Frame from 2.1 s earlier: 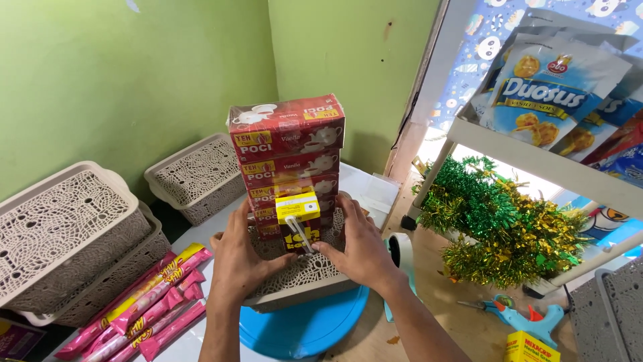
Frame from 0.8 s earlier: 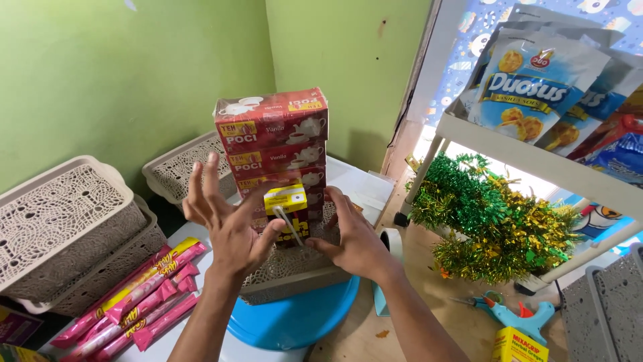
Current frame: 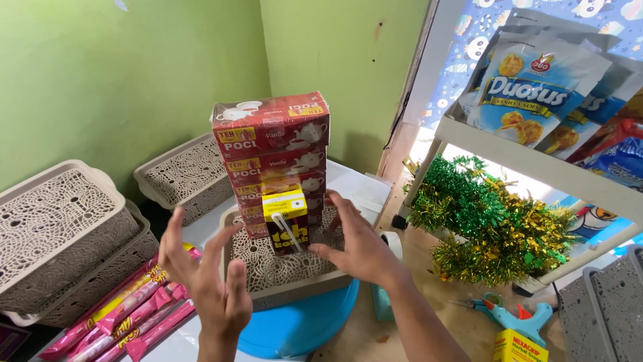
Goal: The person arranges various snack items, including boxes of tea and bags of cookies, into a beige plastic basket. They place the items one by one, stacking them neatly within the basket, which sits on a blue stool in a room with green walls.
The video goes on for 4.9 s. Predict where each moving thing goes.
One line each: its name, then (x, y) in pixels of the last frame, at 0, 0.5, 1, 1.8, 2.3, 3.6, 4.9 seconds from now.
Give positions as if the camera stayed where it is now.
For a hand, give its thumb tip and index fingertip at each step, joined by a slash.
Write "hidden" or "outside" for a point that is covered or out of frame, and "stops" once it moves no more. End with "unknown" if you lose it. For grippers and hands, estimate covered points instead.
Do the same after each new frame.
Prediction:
blue and white Duosus snack pouch: (526, 94) (526, 94) (526, 94) (526, 94) (517, 94) outside (327, 305)
left hand: (238, 258)/(240, 226) (272, 292)/(260, 275) (261, 290)/(253, 277) (201, 283)/(184, 251) (173, 287)/(157, 263) (278, 338)/(275, 287) (305, 289)/(320, 285)
right hand: (312, 248)/(331, 191) (339, 252)/(343, 213) (345, 263)/(346, 228) (581, 171)/(602, 164) (565, 70)/(586, 45) (291, 321)/(290, 323) (325, 248)/(324, 264)

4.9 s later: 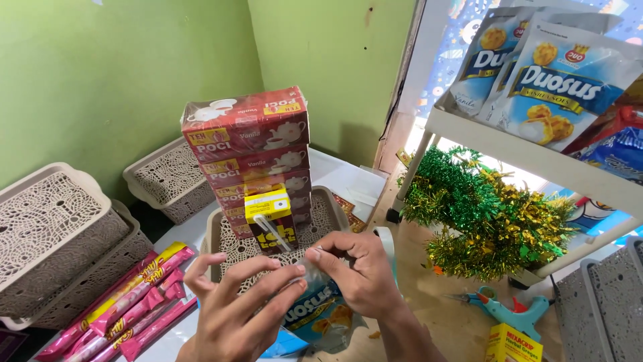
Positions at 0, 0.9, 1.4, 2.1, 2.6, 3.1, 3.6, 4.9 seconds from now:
blue and white Duosus snack pouch: (313, 307) (361, 252) (362, 252) (361, 252) (361, 250) (359, 250) (341, 273) (212, 222)
left hand: (284, 296)/(303, 289) (243, 219)/(232, 202) (243, 200)/(243, 194) (250, 195)/(238, 190) (245, 213)/(254, 195) (238, 207)/(250, 197) (301, 306)/(281, 238) (225, 245)/(215, 238)
right hand: (309, 249)/(310, 265) (402, 203)/(392, 213) (400, 203)/(390, 211) (401, 205)/(390, 211) (399, 204)/(388, 213) (395, 206)/(384, 212) (376, 223)/(364, 235) (282, 235)/(296, 197)

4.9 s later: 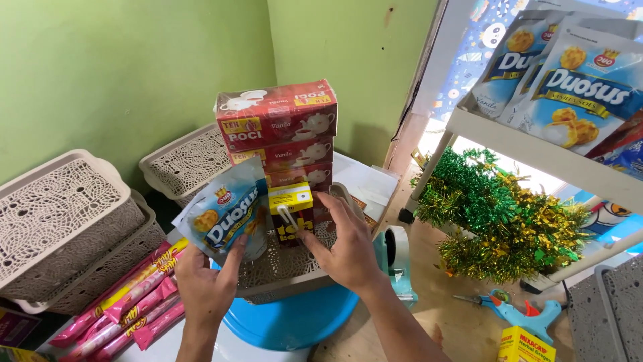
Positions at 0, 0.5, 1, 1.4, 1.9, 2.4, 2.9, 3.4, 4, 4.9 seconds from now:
blue and white Duosus snack pouch: (229, 216) (228, 215) (218, 209) (205, 208) (225, 201) (226, 204) (237, 220) (237, 225) (234, 223) (240, 218)
left hand: (244, 239)/(234, 231) (245, 236)/(231, 224) (239, 232)/(222, 232) (238, 230)/(210, 216) (244, 231)/(223, 221) (247, 234)/(221, 219) (253, 249)/(235, 235) (261, 260)/(234, 243) (258, 273)/(222, 253) (249, 277)/(201, 246)
right hand: (301, 231)/(317, 194) (306, 227)/(319, 194) (307, 226)/(318, 194) (307, 225)/(317, 194) (308, 224)/(317, 194) (307, 224)/(316, 194) (309, 225)/(318, 195) (307, 227)/(317, 197) (308, 239)/(314, 212) (627, 69)/outside

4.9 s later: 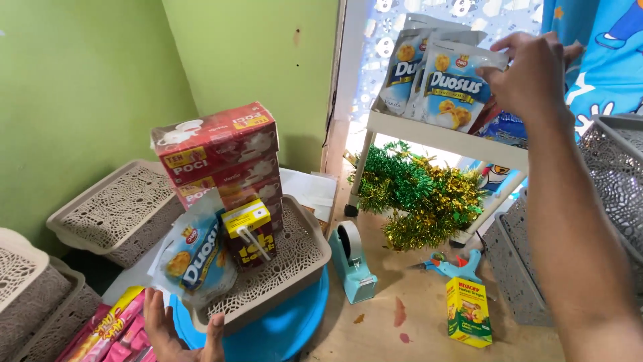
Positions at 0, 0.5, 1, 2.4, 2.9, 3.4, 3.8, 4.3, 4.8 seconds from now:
blue and white Duosus snack pouch: (457, 87) (457, 66) (315, 285) (304, 172) (293, 199) (292, 205) (298, 210) (299, 216) (296, 216)
left hand: (218, 311)/(156, 294) (263, 330)/(225, 284) (279, 283)/(286, 283) (279, 269)/(264, 248) (277, 269)/(262, 250) (279, 269)/(262, 252) (279, 270)/(260, 253) (235, 311)/(207, 314) (219, 305)/(183, 303)
right hand: (479, 66)/(498, 44) (517, 20)/(525, 9) (325, 294)/(313, 266) (292, 190)/(300, 169) (287, 218)/(293, 200) (288, 219)/(294, 211) (290, 226)/(298, 214) (304, 241)/(303, 221) (307, 250)/(324, 241)

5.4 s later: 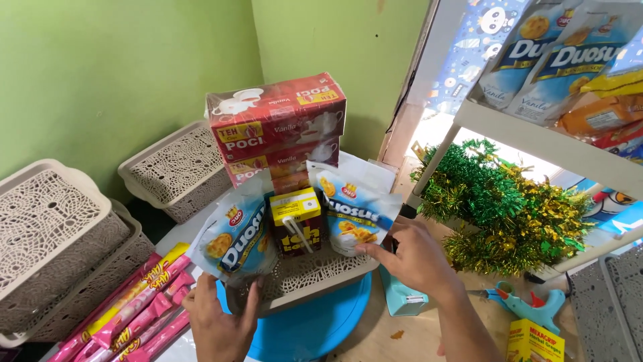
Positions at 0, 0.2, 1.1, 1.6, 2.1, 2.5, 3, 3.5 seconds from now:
blue and white Duosus snack pouch: (239, 235) (240, 235) (239, 236) (237, 235) (235, 230) (236, 230) (234, 229) (231, 224)
left hand: (257, 286)/(221, 264) (257, 285)/(222, 264) (254, 285)/(228, 267) (241, 284)/(231, 273) (238, 280)/(232, 275) (244, 279)/(225, 269) (236, 279)/(223, 272) (228, 272)/(216, 268)
right hand: (359, 249)/(364, 237) (360, 249)/(368, 242) (351, 252)/(387, 260) (353, 250)/(376, 253) (356, 247)/(372, 238) (358, 250)/(373, 242) (365, 243)/(370, 235) (365, 240)/(370, 231)

